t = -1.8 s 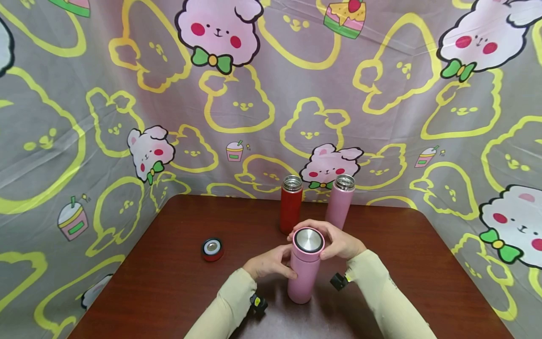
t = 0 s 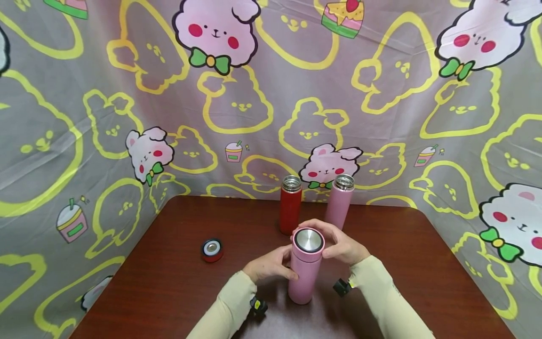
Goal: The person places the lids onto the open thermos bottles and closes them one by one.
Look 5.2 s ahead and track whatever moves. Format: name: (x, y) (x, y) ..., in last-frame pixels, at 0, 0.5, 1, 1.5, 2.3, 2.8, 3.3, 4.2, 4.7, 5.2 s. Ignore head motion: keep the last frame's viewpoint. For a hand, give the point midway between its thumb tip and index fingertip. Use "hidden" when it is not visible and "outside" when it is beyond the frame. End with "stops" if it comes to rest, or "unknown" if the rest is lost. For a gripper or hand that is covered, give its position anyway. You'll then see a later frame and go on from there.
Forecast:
pink thermos bottle: (304, 276) (304, 276) (304, 276) (303, 277) (303, 277) (303, 277) (304, 277) (305, 277) (293, 274) (258, 237)
pink lid with steel top: (308, 243) (308, 244) (308, 242) (307, 243) (307, 243) (308, 243) (309, 243) (309, 243) (291, 233) (253, 200)
left hand: (304, 264) (305, 265) (305, 264) (305, 264) (305, 265) (305, 266) (306, 265) (306, 266) (295, 260) (259, 224)
right hand: (310, 240) (305, 244) (305, 245) (304, 244) (305, 244) (305, 244) (306, 243) (306, 244) (313, 245) (322, 251)

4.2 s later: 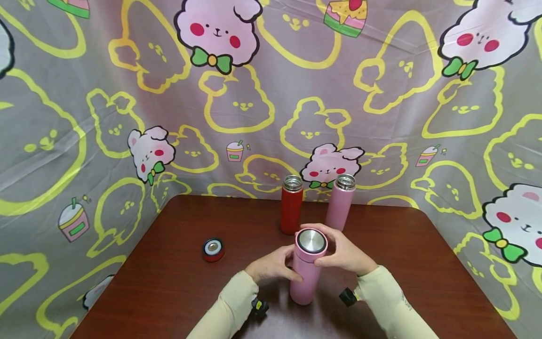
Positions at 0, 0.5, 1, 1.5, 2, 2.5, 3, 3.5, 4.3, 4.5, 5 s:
pink thermos bottle: (306, 277) (295, 274) (259, 237) (245, 216) (240, 212) stops
pink lid with steel top: (311, 243) (293, 233) (254, 200) (239, 184) (235, 181) stops
left hand: (308, 266) (297, 260) (260, 224) (244, 204) (239, 199) (238, 200) (237, 201) (230, 212) (285, 248) (292, 253) (299, 260)
right hand: (307, 244) (314, 245) (323, 250) (336, 256) (339, 258) (340, 259) (340, 259) (346, 252) (350, 213) (348, 209) (341, 204)

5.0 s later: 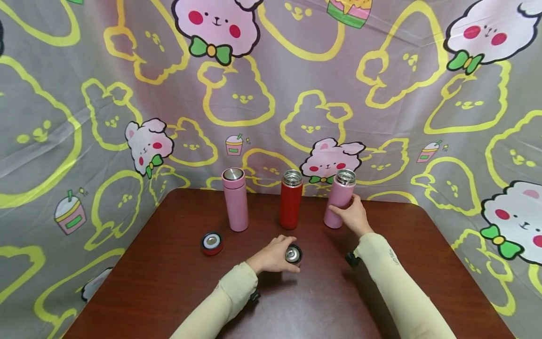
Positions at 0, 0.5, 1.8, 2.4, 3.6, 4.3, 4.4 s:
pink thermos bottle: (340, 200) (340, 200) (341, 209) (331, 229) (312, 252) stops
pink lid with steel top: (292, 255) (293, 255) (290, 250) (283, 235) (275, 219) stops
left hand: (298, 255) (297, 258) (294, 253) (287, 234) (279, 219) stops
right hand: (341, 200) (339, 198) (339, 207) (328, 227) (307, 251) stops

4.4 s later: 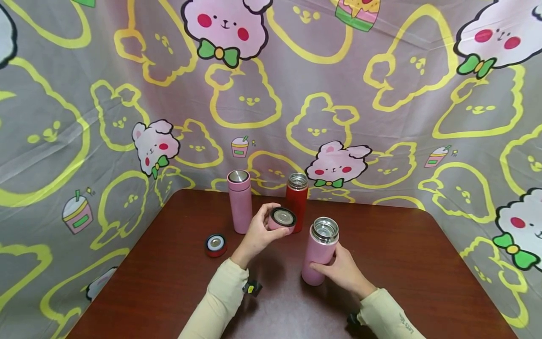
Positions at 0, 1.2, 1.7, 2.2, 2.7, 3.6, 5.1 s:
pink lid with steel top: (282, 219) (290, 216) (295, 217) (305, 215) (315, 220) (326, 222) (326, 225)
left hand: (283, 218) (294, 216) (297, 217) (306, 215) (317, 219) (328, 222) (326, 225)

